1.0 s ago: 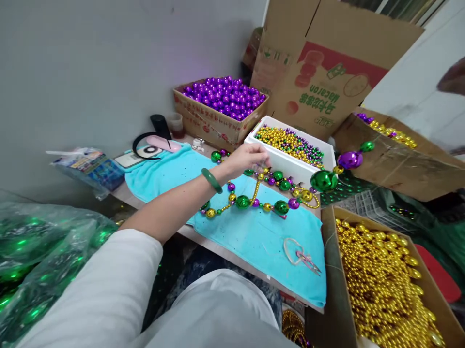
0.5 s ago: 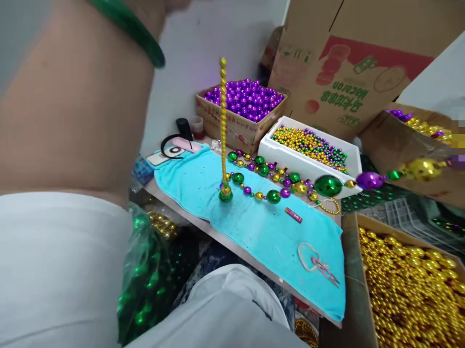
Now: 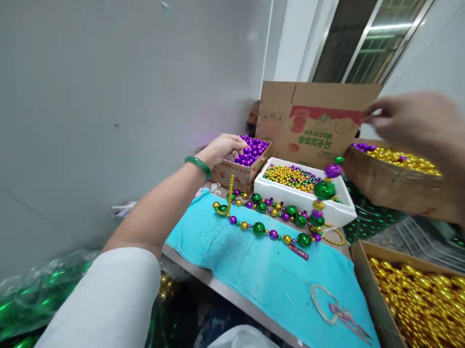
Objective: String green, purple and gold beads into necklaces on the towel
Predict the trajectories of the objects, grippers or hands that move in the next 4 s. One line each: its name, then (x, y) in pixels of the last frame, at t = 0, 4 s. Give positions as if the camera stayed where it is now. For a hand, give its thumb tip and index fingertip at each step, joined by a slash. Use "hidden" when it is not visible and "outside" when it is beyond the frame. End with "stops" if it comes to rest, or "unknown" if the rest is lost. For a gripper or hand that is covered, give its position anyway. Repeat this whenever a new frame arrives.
green, purple and gold bead necklace: (273, 234) (288, 231)
left hand: (249, 148)/(245, 149) (282, 200)/(280, 204)
right hand: (347, 121)/(351, 127) (359, 125)/(355, 126)

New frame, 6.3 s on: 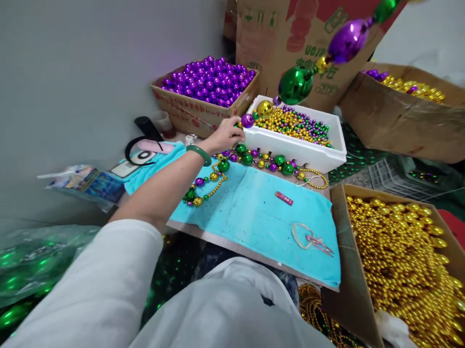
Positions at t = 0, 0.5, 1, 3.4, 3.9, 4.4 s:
green, purple and gold bead necklace: (246, 122) (258, 168) (275, 181) (280, 184) (259, 167) (282, 186)
left hand: (243, 141)/(242, 142) (245, 159)/(243, 161) (268, 111)/(265, 116) (242, 176)/(241, 181) (223, 170)/(222, 173) (238, 141)/(237, 145)

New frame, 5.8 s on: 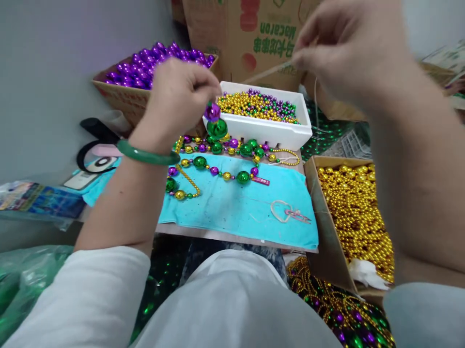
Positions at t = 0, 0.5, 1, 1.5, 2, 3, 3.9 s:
pink thread snips with loop: (294, 214) (294, 214) (294, 214) (294, 214) (294, 214) (292, 204) (270, 198)
left hand: (214, 87)/(219, 89) (249, 186)/(251, 190) (263, 184)/(262, 188) (262, 191)/(262, 193) (256, 183)/(254, 185) (257, 181)/(254, 184) (260, 179)/(254, 182)
right hand: (292, 54)/(291, 56) (288, 177)/(288, 179) (278, 191)/(273, 193) (272, 187)/(269, 188) (306, 199)/(304, 199) (295, 207)/(296, 203) (272, 195)/(264, 197)

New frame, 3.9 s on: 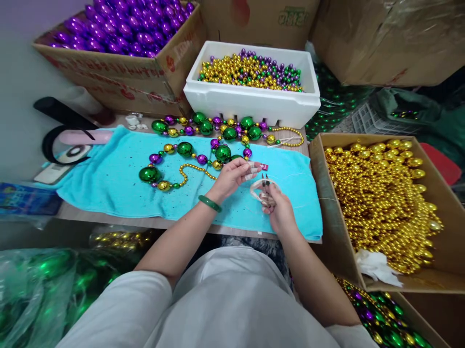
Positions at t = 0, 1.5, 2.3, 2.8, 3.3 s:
green, purple and gold bead necklace: (201, 159) (202, 159) (187, 150) (180, 151) (177, 153)
pink thread snips with loop: (265, 189) (289, 206) (295, 212) stops
left hand: (253, 166)/(247, 169) (247, 169)/(243, 171) (245, 165)/(239, 170) (245, 163)/(239, 171) (248, 152)/(244, 158)
right hand: (268, 184)/(260, 187) (294, 210)/(289, 193) (258, 173)/(254, 170) (232, 173)/(235, 175) (231, 175)/(233, 181)

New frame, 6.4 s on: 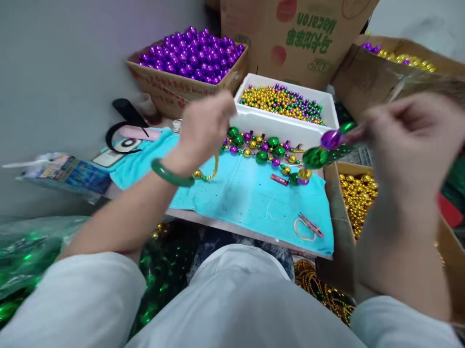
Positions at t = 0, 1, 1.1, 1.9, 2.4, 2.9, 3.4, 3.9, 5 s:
green, purple and gold bead necklace: (262, 158) (247, 154) stops
left hand: (228, 108)/(232, 112) (250, 190)/(253, 193) (248, 190)/(252, 192) (246, 180)/(245, 183) (251, 184)/(253, 187) (249, 187)/(251, 188) (253, 184)/(256, 184) (255, 180)/(253, 181) (252, 185)/(256, 186)

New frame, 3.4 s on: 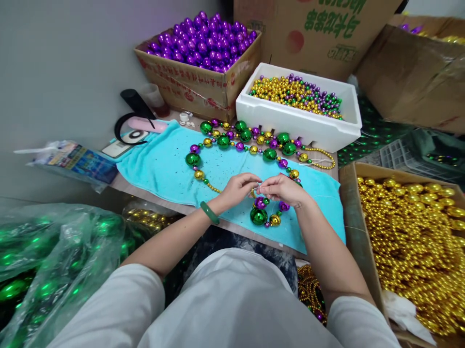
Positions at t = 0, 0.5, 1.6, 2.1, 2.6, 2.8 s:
left hand: (258, 183)/(261, 183) (260, 178)/(257, 179) (256, 183)/(260, 185) (258, 183)/(255, 186) (254, 184)/(252, 187) (254, 184)/(251, 187)
right hand: (258, 192)/(259, 192) (257, 179)/(259, 187) (258, 186)/(260, 187) (262, 187)/(260, 189) (258, 186)/(255, 188) (254, 189)/(251, 191)

